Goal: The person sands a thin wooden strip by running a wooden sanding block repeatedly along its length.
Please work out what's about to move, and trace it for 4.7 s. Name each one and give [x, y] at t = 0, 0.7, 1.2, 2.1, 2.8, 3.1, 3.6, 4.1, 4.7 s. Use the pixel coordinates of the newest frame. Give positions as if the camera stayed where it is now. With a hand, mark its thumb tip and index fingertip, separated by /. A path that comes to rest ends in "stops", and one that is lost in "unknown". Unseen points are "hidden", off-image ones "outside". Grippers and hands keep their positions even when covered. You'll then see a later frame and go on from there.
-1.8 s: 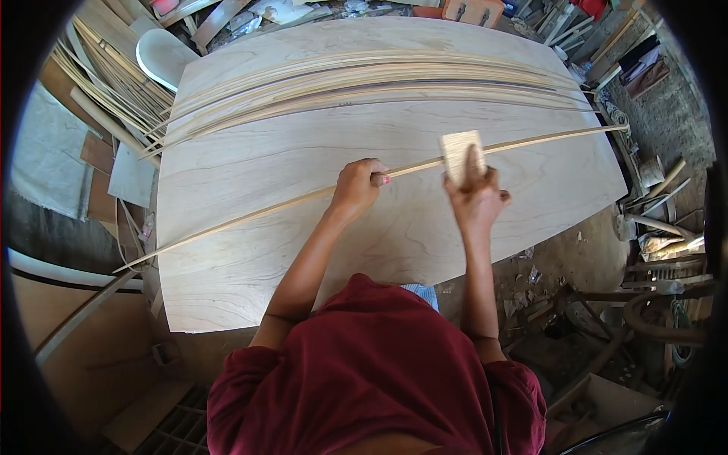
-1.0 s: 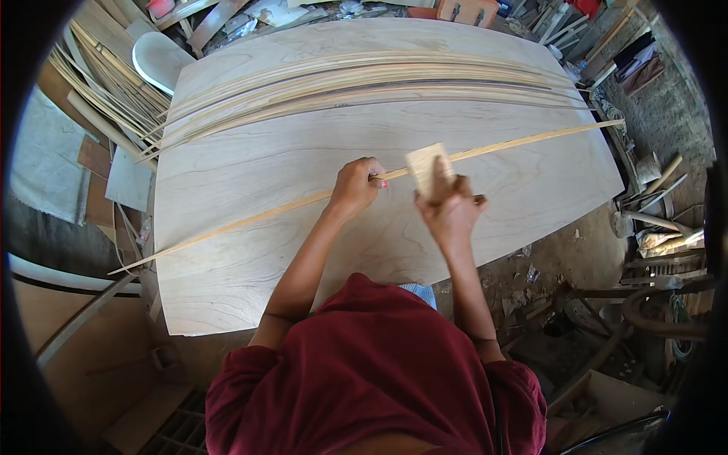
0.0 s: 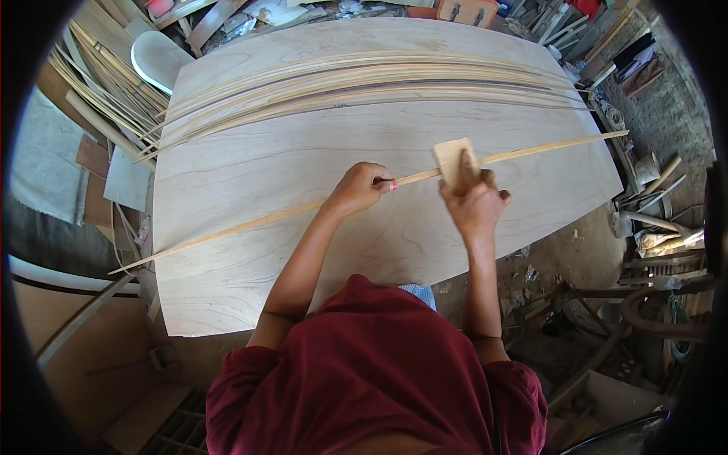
long thin wooden strip: [403, 180] [406, 181] [346, 200] [408, 185] [339, 199] [402, 182] stops
wooden sanding block: [456, 165] [439, 176] [426, 184] [450, 176] [418, 183] [470, 173] [475, 173] [475, 176] [456, 177]
right hand: [444, 188]/[467, 153] [429, 202]/[452, 162] [419, 211]/[436, 173] [438, 199]/[463, 166] [410, 210]/[430, 172] [454, 192]/[484, 166] [453, 191]/[484, 166] [455, 193]/[487, 168] [441, 199]/[467, 168]

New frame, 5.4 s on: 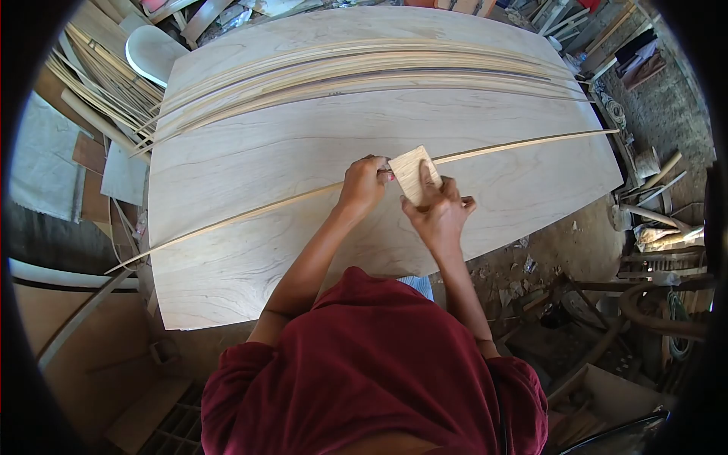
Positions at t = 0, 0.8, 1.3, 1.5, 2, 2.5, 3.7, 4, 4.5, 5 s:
long thin wooden strip: [338, 185] [399, 172] [400, 178] [399, 176] [400, 177] [409, 178] [398, 183] [405, 184] [405, 185] [403, 178]
wooden sanding block: [416, 174] [473, 161] [479, 164] [437, 173] [448, 165] [472, 164] [426, 185] [484, 171] [471, 171] [450, 171]
left hand: [384, 173]/[387, 164] [389, 179]/[390, 173] [388, 184]/[388, 177] [386, 183]/[387, 176] [389, 183]/[388, 175] [398, 182]/[395, 180] [399, 187]/[390, 183] [394, 185]/[390, 184] [391, 186]/[397, 180] [390, 183]/[393, 178]
right hand: [408, 202]/[427, 164] [456, 178]/[483, 150] [457, 181]/[483, 153] [423, 197]/[446, 161] [436, 185]/[456, 151] [456, 182]/[482, 155] [415, 209]/[436, 172] [461, 188]/[486, 162] [452, 188]/[478, 160] [434, 194]/[459, 160]

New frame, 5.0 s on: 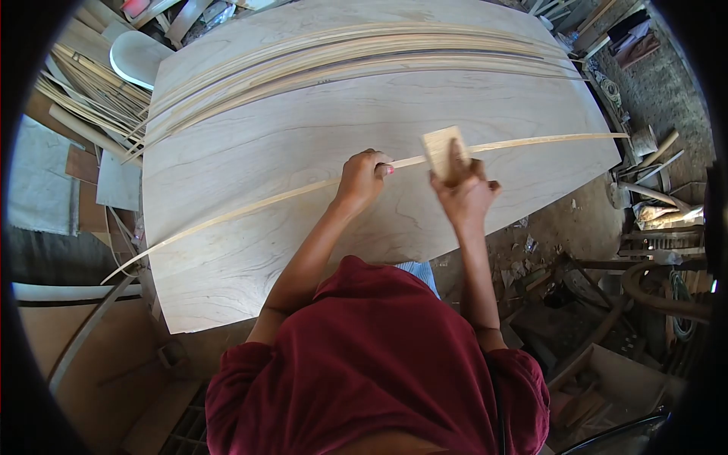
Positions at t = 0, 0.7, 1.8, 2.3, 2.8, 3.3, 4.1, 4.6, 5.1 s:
long thin wooden strip: [399, 163] [396, 156] [392, 141] [392, 148] [392, 151] [390, 145] [400, 147] [404, 150] [406, 152]
wooden sanding block: [447, 154] [470, 140] [476, 126] [488, 129] [472, 130] [471, 122] [454, 137] [488, 131] [490, 136]
left hand: [386, 169]/[388, 163] [387, 162]/[387, 155] [375, 148]/[374, 142] [379, 155]/[380, 149] [380, 157]/[377, 153] [378, 153]/[375, 147] [389, 155]/[384, 154] [391, 159]/[385, 156] [393, 162]/[384, 160]
right hand: [432, 178]/[456, 142] [450, 159]/[480, 129] [455, 147]/[489, 117] [463, 149]/[495, 120] [453, 155]/[477, 121] [454, 145]/[481, 111] [442, 162]/[464, 124] [473, 150]/[499, 120] [469, 157]/[500, 128]

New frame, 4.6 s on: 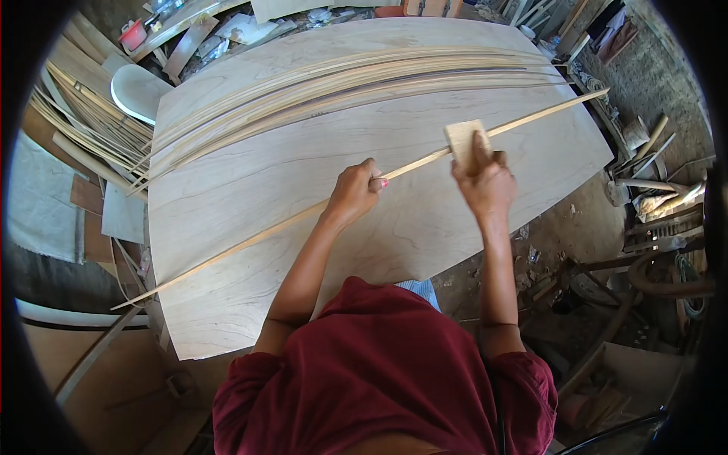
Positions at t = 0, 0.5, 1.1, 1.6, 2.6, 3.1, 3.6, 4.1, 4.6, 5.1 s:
long thin wooden strip: [392, 174] [394, 176] [393, 176] [394, 178] [392, 178] [390, 178] [392, 180] [392, 182] [389, 174] [450, 150]
wooden sanding block: [469, 147] [471, 151] [459, 152] [472, 149] [490, 151] [481, 155] [479, 154] [496, 146] [511, 146] [510, 149]
left hand: [381, 183]/[376, 181] [384, 185]/[375, 184] [376, 180]/[378, 179] [376, 184]/[380, 179] [371, 182]/[376, 175] [372, 185]/[373, 180] [374, 184]/[373, 182] [375, 183]/[373, 183] [364, 177]/[366, 179] [431, 144]/[421, 134]
right hand: [456, 167]/[478, 135] [453, 174]/[480, 142] [446, 176]/[466, 142] [458, 170]/[478, 138] [470, 168]/[498, 140] [462, 174]/[486, 146] [457, 176]/[481, 144] [483, 160]/[512, 135] [508, 151]/[516, 128] [509, 156]/[507, 129]

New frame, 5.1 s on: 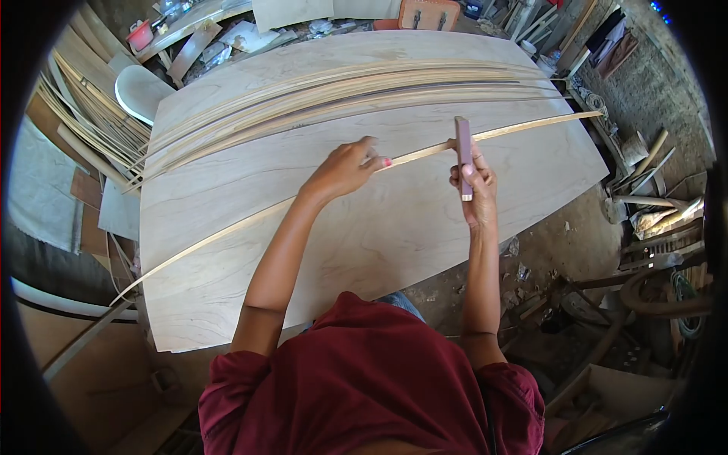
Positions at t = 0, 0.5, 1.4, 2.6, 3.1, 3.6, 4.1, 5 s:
long thin wooden strip: [398, 160] [413, 154] [429, 141] [416, 141] [422, 134] stops
wooden sanding block: [464, 158] [469, 143] [495, 130] [448, 140] [475, 132] [444, 139] stops
left hand: [378, 155]/[372, 145] [398, 158]/[396, 163] [415, 145]/[414, 148] [411, 138]/[409, 147] [409, 131]/[405, 138] [421, 128]/[417, 134] [426, 126]/[421, 132] [427, 128]/[422, 134]
right hand: [460, 165]/[465, 138] [457, 162]/[477, 131] [476, 147]/[502, 119] [439, 159]/[454, 127] [453, 146]/[481, 120] [438, 154]/[458, 123] [439, 155]/[457, 123] [434, 160]/[452, 128]

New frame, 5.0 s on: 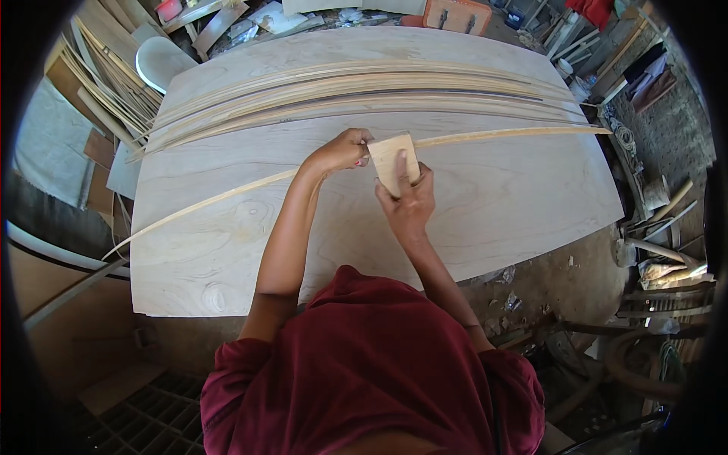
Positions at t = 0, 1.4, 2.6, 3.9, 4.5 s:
long thin wooden strip: [367, 151] [386, 151] [380, 154] stops
wooden sanding block: [395, 164] [433, 158] [410, 157] [466, 146] [458, 147]
left hand: [379, 146]/[376, 152] [377, 150]/[376, 153] [372, 158]/[372, 159] [369, 162]/[371, 157] [372, 166]/[370, 162]
right hand: [383, 183]/[402, 150] [417, 177]/[441, 149] [402, 181]/[420, 143] [446, 163]/[471, 133] [441, 165]/[463, 136]

